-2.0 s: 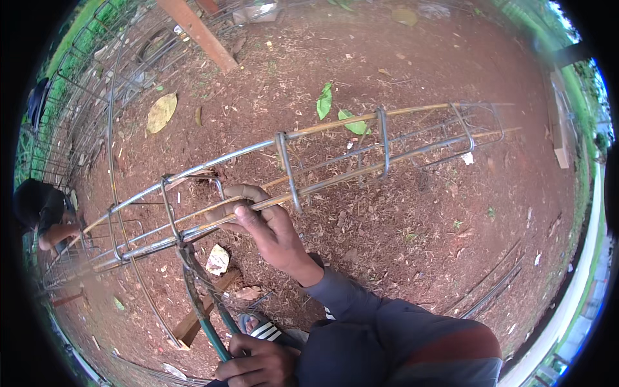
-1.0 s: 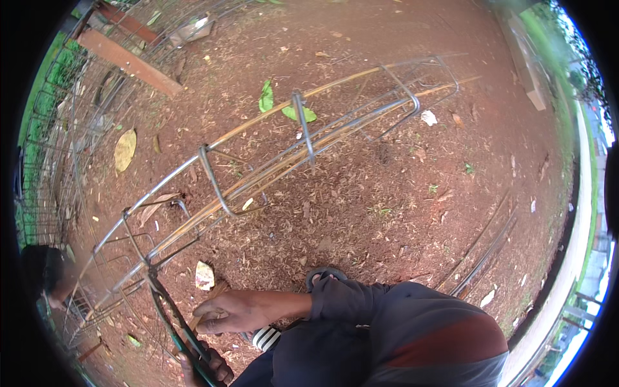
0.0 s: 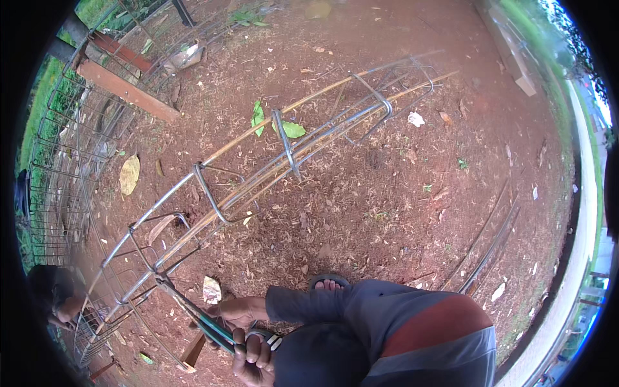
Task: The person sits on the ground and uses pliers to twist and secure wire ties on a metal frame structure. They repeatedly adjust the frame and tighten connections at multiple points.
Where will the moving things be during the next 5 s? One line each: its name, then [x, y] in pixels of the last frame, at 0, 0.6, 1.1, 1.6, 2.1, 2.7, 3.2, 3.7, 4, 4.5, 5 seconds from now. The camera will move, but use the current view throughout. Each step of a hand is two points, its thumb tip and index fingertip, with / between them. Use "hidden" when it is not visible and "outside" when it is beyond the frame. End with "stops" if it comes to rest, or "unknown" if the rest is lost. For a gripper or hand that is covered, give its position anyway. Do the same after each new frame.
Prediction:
green-handled pliers: [198, 315] [275, 291] [295, 283] [288, 269] [241, 283] stops
thin tie wire: hidden hidden [311, 228] [346, 199] [301, 235] [283, 237] [287, 242] [282, 236] [280, 251] [262, 246] [259, 248]
left hand: [230, 345]/[233, 339] [293, 326]/[295, 319] [295, 332]/[302, 309] [287, 306]/[290, 299] [312, 273]/[294, 247] [247, 257]/[251, 254] [245, 275]/[248, 269] [282, 265]/[259, 247] [290, 270]/[283, 257] [277, 273]/[274, 265] [274, 276]/[270, 266]
right hand: [203, 311]/[197, 323] [280, 256]/[270, 249] [317, 225]/[307, 220] [347, 193]/[338, 191] [305, 212]/[295, 207] [341, 195]/[333, 189] [340, 189]/[333, 184] [310, 210]/[303, 203] [300, 224]/[299, 198] [293, 170]/[265, 102] [308, 165]/[268, 102]

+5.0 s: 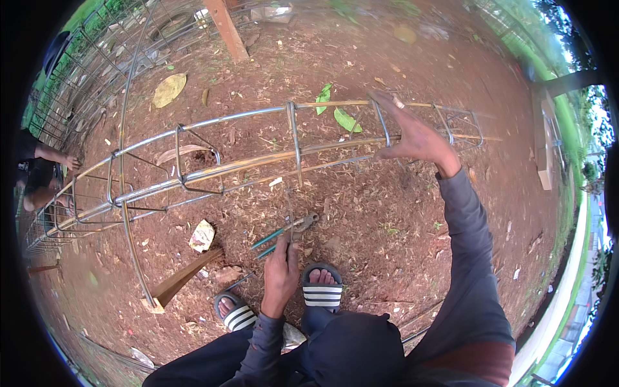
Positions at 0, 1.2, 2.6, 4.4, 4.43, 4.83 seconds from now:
thin tie wire: [290, 213] [294, 219] [288, 223] [301, 164] [299, 163] [290, 159]
rectangular steel stirrup: [295, 137] [304, 135] [313, 129] [298, 139] [296, 138] [293, 133]
left hand: [294, 245]/[292, 235] [297, 243]/[293, 232] [293, 246]/[290, 236] [283, 187]/[286, 173] [275, 178]/[280, 167] [270, 137]/[265, 138]
right hand: [380, 159]/[373, 91] [311, 175]/[294, 98] [310, 155]/[305, 142] [317, 156]/[311, 149] [317, 159]/[311, 152] [305, 166]/[304, 156]

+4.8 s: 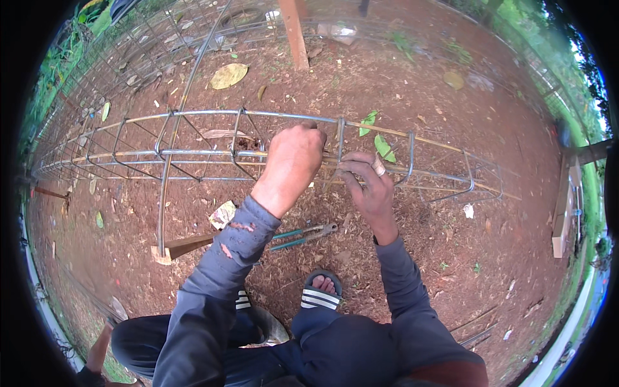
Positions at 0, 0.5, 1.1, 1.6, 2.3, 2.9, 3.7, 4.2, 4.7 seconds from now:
green-handled pliers: [302, 235] [302, 235] [302, 235] [302, 235] [302, 235] [302, 235] [302, 242] [328, 246] [372, 238]
thin tie wire: [331, 164] [329, 169] [331, 166] [331, 171] [333, 176] [347, 175] [332, 177] stops
left hand: [319, 141]/[314, 141] [314, 199]/[319, 178] [327, 180]/[327, 156] [333, 204]/[331, 182] [351, 246]/[345, 215] [293, 228]/[290, 221] [291, 256]/[294, 247] [321, 292]/[344, 274] [360, 286]/[403, 244]
right hand: [342, 174]/[343, 165] [348, 174]/[346, 167] [344, 179]/[348, 166] [342, 183]/[343, 176] [334, 202]/[341, 181] [357, 174]/[358, 176] [336, 209]/[327, 197] [344, 255]/[347, 233] [390, 228]/[387, 207]

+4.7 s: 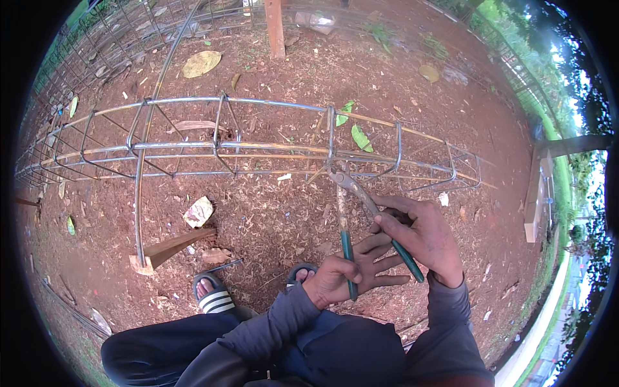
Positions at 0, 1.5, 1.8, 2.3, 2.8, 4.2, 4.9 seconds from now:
green-handled pliers: [366, 230] [364, 224] [357, 225] [329, 220] [327, 218] [318, 220] [313, 214]
left hand: [354, 279]/[392, 234] [355, 275]/[366, 237] [355, 269]/[346, 245] [329, 266]/[328, 250] [330, 273]/[328, 256] [316, 265]/[311, 251] [313, 247]/[305, 233]
right hand: [382, 220]/[377, 199] [341, 179]/[339, 155] [340, 181]/[337, 150] [321, 175]/[328, 150] [336, 176]/[334, 154] [327, 121]/[309, 100] [338, 124]/[326, 112]

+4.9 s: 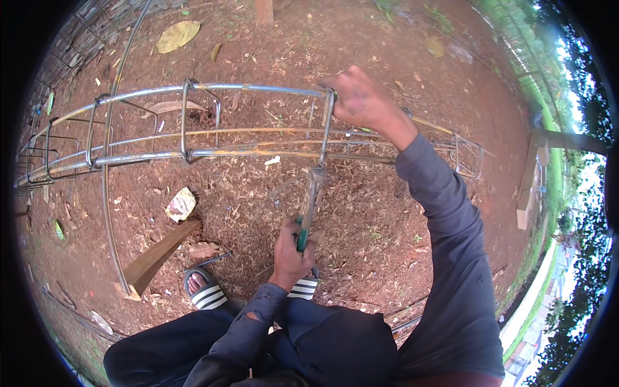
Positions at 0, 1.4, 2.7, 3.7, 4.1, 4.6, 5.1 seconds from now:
green-handled pliers: [309, 215] [307, 223] [325, 252] [292, 231] [313, 250] [279, 228] [288, 238]
left hand: [307, 240]/[298, 226] [298, 246]/[298, 242] [340, 315]/[347, 294] [282, 272]/[256, 251] [283, 294]/[324, 295] [266, 275]/[250, 266] [268, 281]/[307, 275]
right hand: [337, 105]/[323, 90] [314, 100]/[320, 90] [317, 216]/[297, 215] [272, 216]/[280, 210] [328, 237]/[319, 224] [308, 252]/[282, 215] [289, 235]/[246, 195]

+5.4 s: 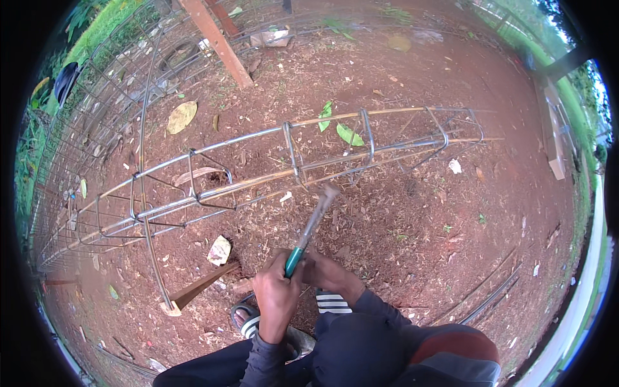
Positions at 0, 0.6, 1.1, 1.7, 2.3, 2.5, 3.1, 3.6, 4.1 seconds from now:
green-handled pliers: [306, 239] [315, 272] [285, 255] stops
rectangular steel stirrup: [292, 154] [292, 154] [292, 154] [292, 154] [292, 154] [292, 154] [300, 147] [299, 149] [308, 142]
left hand: [303, 264]/[295, 268] [312, 288]/[308, 291] [308, 251]/[298, 241] [317, 258]/[319, 255] [324, 273]/[331, 268] [300, 255]/[305, 251] [273, 230]/[279, 224] [279, 230]/[285, 227] [280, 208]/[281, 192]
right hand: [304, 254]/[283, 253] [374, 208]/[366, 204] [370, 209]/[357, 209] [365, 212]/[354, 215] [334, 225]/[329, 221] [320, 217]/[322, 203] [304, 196]/[314, 179] [301, 196]/[300, 150] [310, 177]/[305, 149]

